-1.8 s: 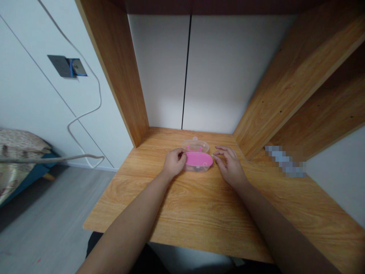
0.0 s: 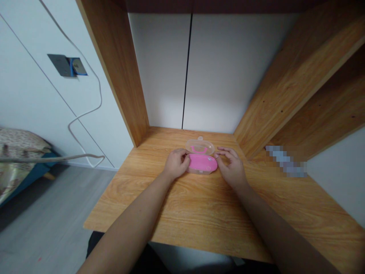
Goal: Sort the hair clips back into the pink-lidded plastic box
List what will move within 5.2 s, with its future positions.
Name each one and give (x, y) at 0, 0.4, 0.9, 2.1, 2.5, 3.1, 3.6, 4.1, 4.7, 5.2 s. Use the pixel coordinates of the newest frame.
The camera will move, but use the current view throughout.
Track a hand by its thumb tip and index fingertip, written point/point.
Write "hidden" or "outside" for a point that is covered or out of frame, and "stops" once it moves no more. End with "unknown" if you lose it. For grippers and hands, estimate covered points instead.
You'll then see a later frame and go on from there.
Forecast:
small dark hair clip: hidden (218, 160) (218, 161) (210, 159) stops
right hand: (216, 155)/(215, 154) (220, 160)/(219, 159) (219, 161)/(219, 162) (212, 160)/(210, 160) (212, 160)/(209, 160) (213, 162)/(209, 159) (213, 165)/(209, 160) (214, 167)/(207, 160) (212, 168)/(204, 159) (213, 164)/(206, 157)

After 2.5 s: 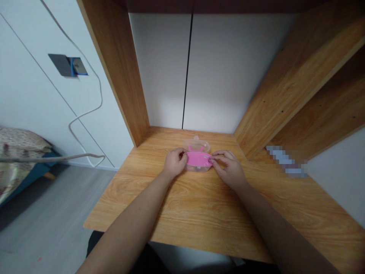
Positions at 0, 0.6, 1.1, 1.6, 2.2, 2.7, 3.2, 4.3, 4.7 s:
right hand: (212, 160)/(209, 160) (213, 162)/(209, 159) (213, 165)/(209, 160) (214, 167)/(207, 160) (213, 168)/(205, 159) (213, 164)/(206, 157) (216, 160)/(210, 154) (217, 157)/(217, 158) (214, 158)/(211, 158)

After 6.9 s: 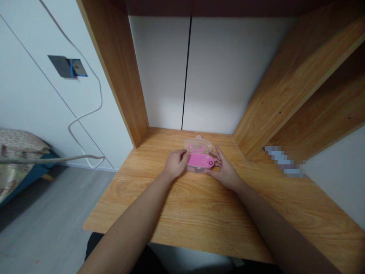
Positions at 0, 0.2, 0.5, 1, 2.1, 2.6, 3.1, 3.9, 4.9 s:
left hand: (189, 153)/(191, 155) (186, 150)/(188, 148) (183, 149)/(188, 149) (189, 153)/(190, 155) (201, 169)/(197, 152) (202, 169)/(197, 152) (202, 170)/(197, 152) (199, 165)/(195, 150) (197, 163)/(195, 150)
right hand: (204, 170)/(217, 144) (205, 171)/(219, 143) (205, 170)/(219, 142) (205, 170)/(208, 157) (205, 168)/(205, 152) (205, 167)/(204, 154) (202, 169)/(206, 154) (201, 165)/(210, 148) (203, 167)/(212, 148)

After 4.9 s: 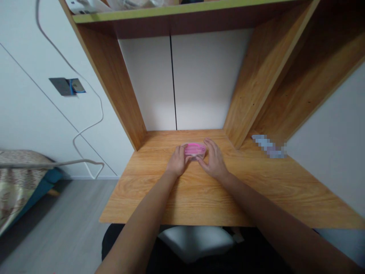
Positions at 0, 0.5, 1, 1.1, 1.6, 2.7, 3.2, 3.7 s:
clear plastic box with pink tray and lid: (194, 151) (189, 148) (187, 147) (188, 146) (190, 152) (191, 152) (209, 140) (225, 138)
left hand: (191, 157)/(188, 146) (186, 153)/(179, 141) (185, 152)/(176, 141) (187, 154)/(179, 143) (191, 160)/(186, 148) (186, 159)/(179, 143) (184, 156)/(177, 144) (183, 156)/(178, 145)

